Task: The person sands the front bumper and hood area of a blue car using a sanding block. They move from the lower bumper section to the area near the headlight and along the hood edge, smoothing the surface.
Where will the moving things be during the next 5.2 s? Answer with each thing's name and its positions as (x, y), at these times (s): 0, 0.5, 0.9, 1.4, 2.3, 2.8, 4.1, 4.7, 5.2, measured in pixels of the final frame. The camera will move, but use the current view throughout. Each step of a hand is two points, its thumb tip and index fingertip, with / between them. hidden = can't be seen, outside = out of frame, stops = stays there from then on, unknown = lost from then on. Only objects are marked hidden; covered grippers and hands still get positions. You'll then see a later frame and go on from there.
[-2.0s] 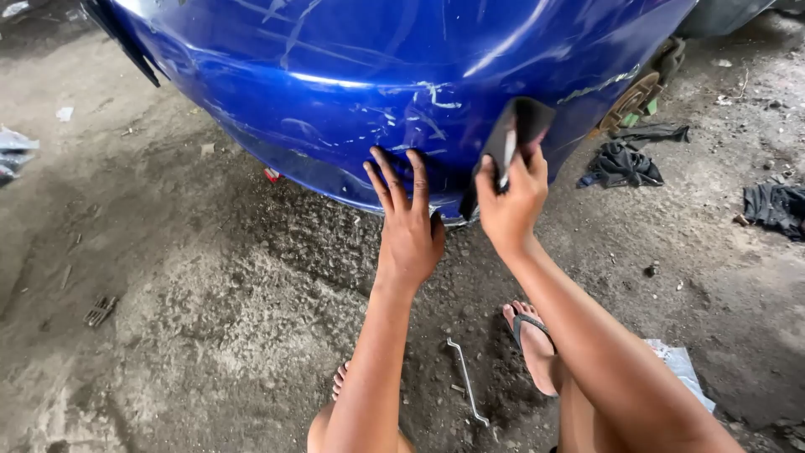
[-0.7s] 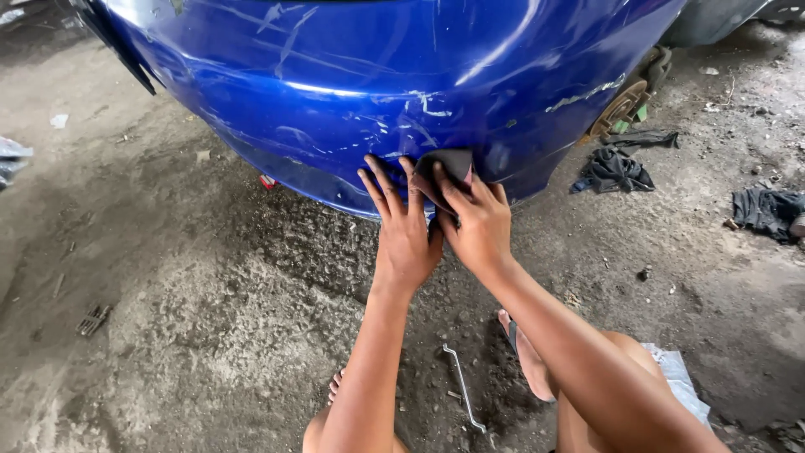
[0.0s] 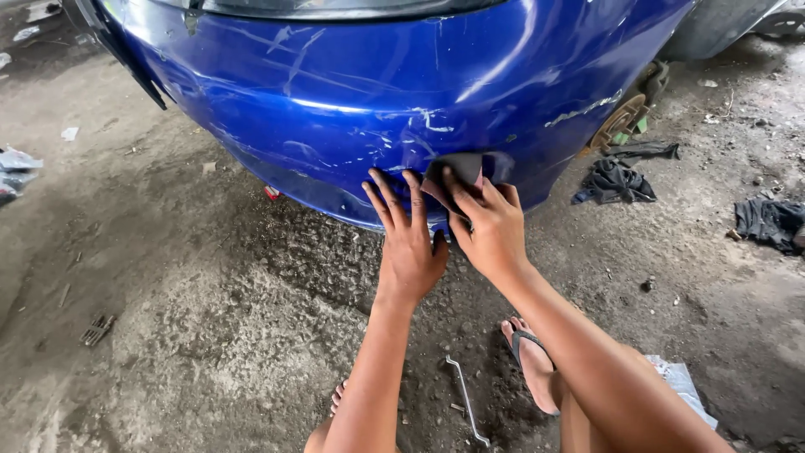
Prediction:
folded black and maroon sandpaper: (454, 177) (504, 53) (502, 24) (438, 68) (512, 34) (400, 96) (458, 189) (513, 150) (462, 180)
left hand: (437, 236)/(407, 170) (439, 229)/(401, 174) (421, 224)/(393, 174) (430, 233)/(393, 176) (424, 246)/(402, 183) (428, 245)/(400, 186) (428, 247)/(405, 183) (432, 241)/(411, 177) (434, 242)/(410, 179)
right hand: (452, 198)/(441, 174) (499, 101)/(502, 77) (490, 86)/(502, 74) (448, 125)/(442, 98) (498, 87)/(499, 71) (419, 146)/(395, 98) (456, 215)/(447, 199) (488, 176)/(498, 157) (459, 209)/(454, 197)

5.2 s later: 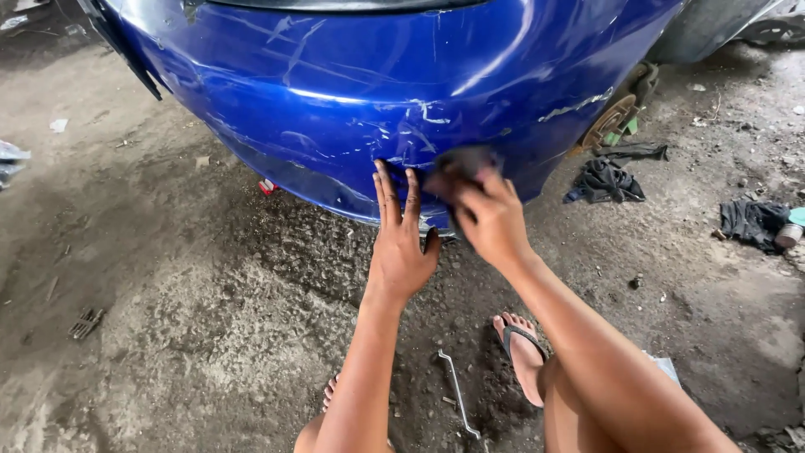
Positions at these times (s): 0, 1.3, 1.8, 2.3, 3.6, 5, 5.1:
folded black and maroon sandpaper: (460, 172) (374, 156) (356, 144) (389, 170) (335, 155) (384, 200) (371, 193)
left hand: (433, 233)/(410, 170) (415, 167)/(362, 148) (386, 162)/(358, 131) (421, 187)/(396, 160) (370, 168)/(339, 142) (418, 205)/(391, 183) (403, 197)/(375, 173)
right hand: (457, 201)/(452, 189) (435, 221)/(437, 172) (444, 195)/(465, 136) (441, 193)/(463, 133) (447, 177)/(496, 111) stops

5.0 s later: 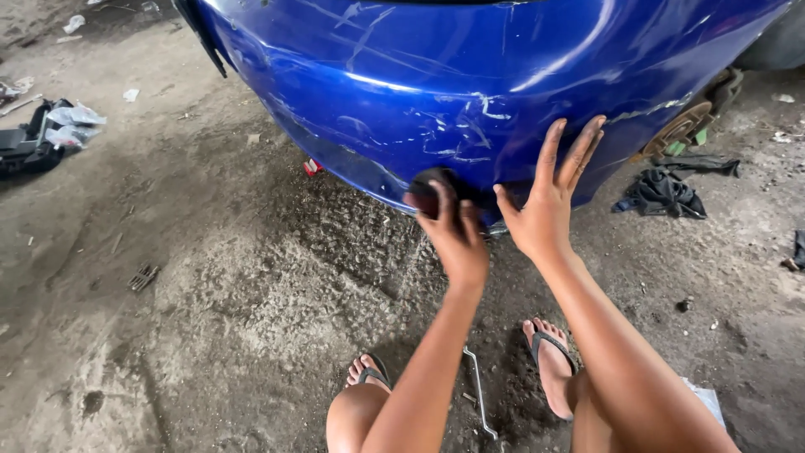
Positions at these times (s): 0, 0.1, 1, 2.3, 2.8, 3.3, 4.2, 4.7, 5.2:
folded black and maroon sandpaper: (434, 194) (421, 185) (403, 192) (435, 212) (416, 185) (440, 142) (401, 164) (408, 167) (448, 178)
left hand: (468, 203)/(443, 177) (453, 193)/(428, 166) (403, 197)/(411, 191) (465, 211)/(441, 195) (444, 190)/(415, 164) (470, 167)/(447, 130) (434, 172)/(400, 145) (444, 179)/(411, 150) (482, 196)/(456, 165)

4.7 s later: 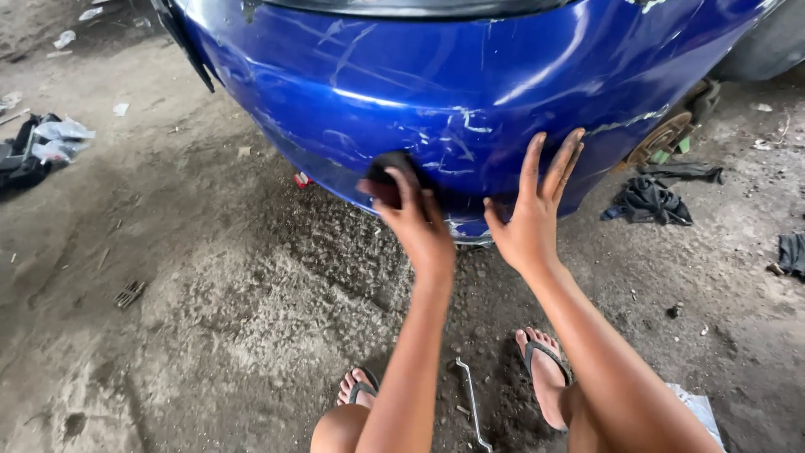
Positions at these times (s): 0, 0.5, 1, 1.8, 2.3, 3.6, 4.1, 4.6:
folded black and maroon sandpaper: (392, 181) (432, 192) (405, 181) (441, 178) (394, 162) (611, 96) hidden hidden
left hand: (428, 192)/(394, 165) (466, 208)/(440, 179) (434, 200)/(406, 166) (463, 199)/(442, 167) (427, 183)/(398, 150) (580, 177)/(624, 83) unknown
right hand: (491, 195)/(541, 132) (490, 196)/(536, 133) (488, 200)/(537, 134) (495, 198)/(542, 136) (495, 202)/(540, 137) (629, 148)/(630, 148) unknown

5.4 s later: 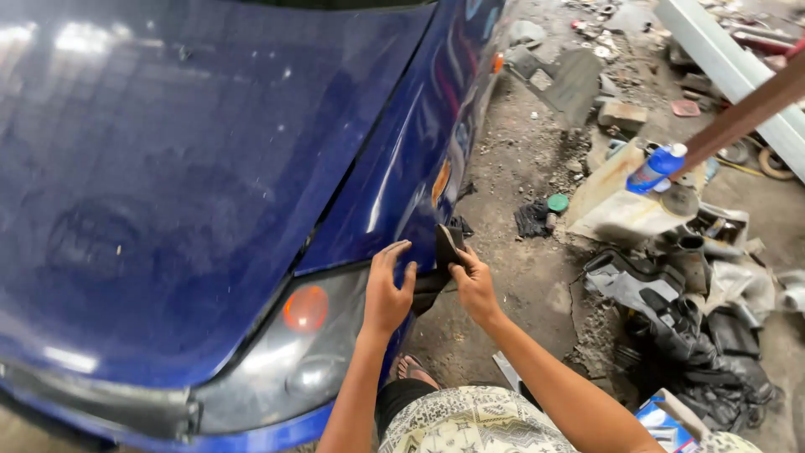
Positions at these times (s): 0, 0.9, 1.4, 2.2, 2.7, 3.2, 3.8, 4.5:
folded black and maroon sandpaper: (448, 247) (445, 171) (452, 143) (470, 143) (474, 129) (458, 122) (476, 146) (473, 111)
left hand: (410, 262)/(411, 243) (393, 183)/(394, 154) (424, 188)/(406, 167) (439, 186)/(408, 172) (447, 193)/(420, 180) (442, 201)/(404, 201) (448, 200)/(415, 197) (454, 175)/(424, 169)
right hand: (445, 265)/(437, 246) (441, 192)/(435, 165) (458, 164)/(445, 146) (481, 149)/(468, 146) (483, 142)/(472, 132) (466, 139)/(452, 127) (484, 155)/(472, 152) (484, 115)/(496, 120)

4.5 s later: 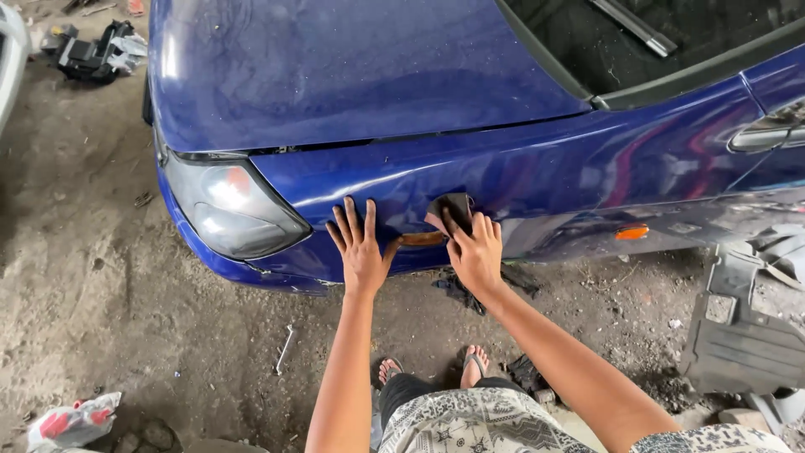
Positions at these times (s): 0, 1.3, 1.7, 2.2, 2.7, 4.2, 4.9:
folded black and maroon sandpaper: (450, 213) (436, 205) (432, 216) (441, 208) (441, 223) (433, 251) (435, 238)
left hand: (401, 237)/(370, 200) (381, 245)/(341, 191) stops
right hand: (457, 228)/(456, 243) (431, 224)/(425, 205) (427, 232)/(419, 214) (435, 224)/(431, 210) (435, 239)/(430, 222) (430, 268)/(425, 242) (422, 250)/(413, 227)

